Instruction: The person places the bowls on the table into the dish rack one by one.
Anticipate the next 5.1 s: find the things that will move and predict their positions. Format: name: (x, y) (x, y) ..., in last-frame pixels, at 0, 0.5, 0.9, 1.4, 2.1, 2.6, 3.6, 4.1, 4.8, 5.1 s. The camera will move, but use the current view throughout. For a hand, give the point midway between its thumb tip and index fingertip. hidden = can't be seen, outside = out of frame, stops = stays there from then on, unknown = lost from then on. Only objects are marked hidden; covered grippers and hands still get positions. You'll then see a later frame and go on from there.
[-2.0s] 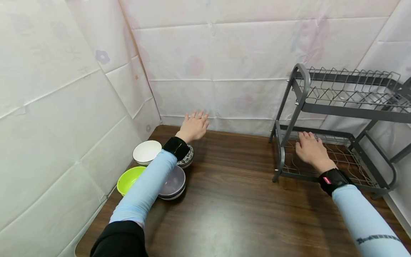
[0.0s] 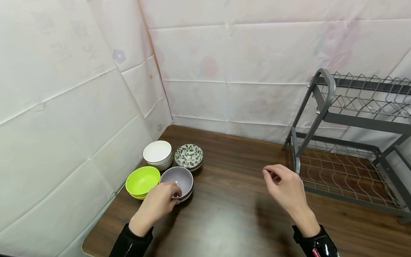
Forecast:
lavender bowl: (177, 182) (177, 183) (178, 182) (188, 171) (242, 176) (255, 177) (280, 174) (333, 169) (322, 142) (311, 141)
left hand: (173, 202) (172, 199) (171, 193) (181, 182) (230, 185) (243, 185) (265, 176) (266, 179) (277, 182) (281, 184)
right hand: (260, 172) (264, 175) (264, 176) (258, 179) (244, 192) (251, 193) (284, 189) (346, 187) (327, 145) (314, 140)

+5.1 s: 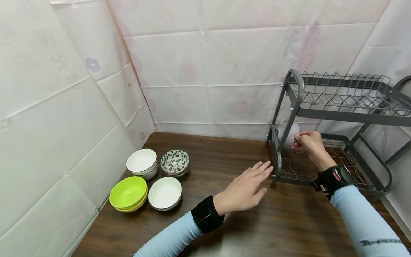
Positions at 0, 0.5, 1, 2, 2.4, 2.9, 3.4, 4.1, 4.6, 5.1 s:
left hand: (265, 179) (272, 174) (273, 175) (273, 177) (260, 177) (234, 182) (231, 183) (197, 178) (135, 189) (130, 197)
right hand: (292, 135) (286, 134) (289, 136) (287, 136) (292, 144) (266, 175) (258, 180) (248, 185) stops

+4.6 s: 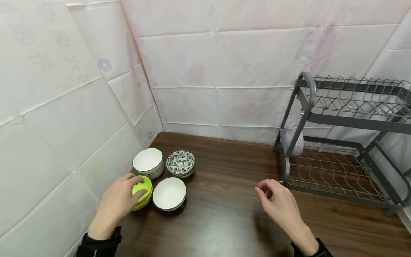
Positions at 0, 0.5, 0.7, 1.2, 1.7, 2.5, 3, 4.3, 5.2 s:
lime green bowl: (139, 189) (139, 189) (137, 190) (136, 191) (136, 189) (138, 175) (183, 170) (243, 177) (253, 177)
left hand: (140, 188) (135, 195) (136, 201) (133, 208) (128, 198) (133, 187) (175, 182) (232, 189) (241, 186)

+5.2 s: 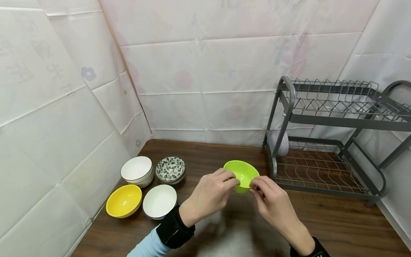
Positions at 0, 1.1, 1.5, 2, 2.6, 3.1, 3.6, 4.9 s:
lime green bowl: (241, 176) (282, 162) (303, 148) (306, 140) (300, 142) stops
left hand: (231, 187) (247, 187) (257, 191) (261, 193) (258, 193) (257, 193) (258, 193) (247, 184)
right hand: (245, 190) (294, 173) (311, 160) (310, 145) (303, 142) (301, 145) (301, 145) (284, 164)

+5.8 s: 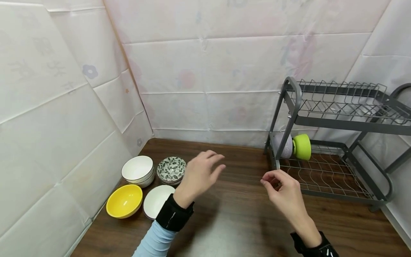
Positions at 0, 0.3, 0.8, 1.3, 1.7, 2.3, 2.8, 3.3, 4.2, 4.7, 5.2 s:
pink bowl with leaf-patterned interior: (171, 169) (171, 169) (171, 169) (180, 172) (179, 171) (181, 171) (181, 172) (180, 166) (203, 165) (226, 168) (237, 177)
left hand: (218, 162) (192, 159) (175, 172) (169, 180) (170, 181) (166, 178) (168, 177) (165, 174) (186, 172) (202, 177) (210, 185)
right hand: (258, 181) (257, 183) (255, 184) (255, 185) (253, 186) (251, 187) (251, 187) (250, 187) (246, 189) (246, 188) (245, 185)

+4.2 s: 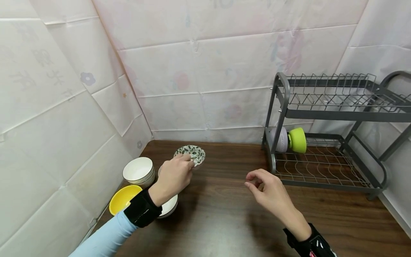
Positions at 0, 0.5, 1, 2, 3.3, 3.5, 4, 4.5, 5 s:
pink bowl with leaf-patterned interior: (189, 156) (209, 158) (219, 164) (236, 166) (245, 161) (247, 161) (254, 158) (282, 156) (314, 151)
left hand: (184, 171) (200, 174) (208, 182) (224, 186) (235, 174) (235, 171) (236, 161) (243, 160) (263, 172)
right hand: (242, 184) (242, 182) (241, 180) (241, 182) (250, 176) (252, 175) (264, 170) (297, 170) (327, 158)

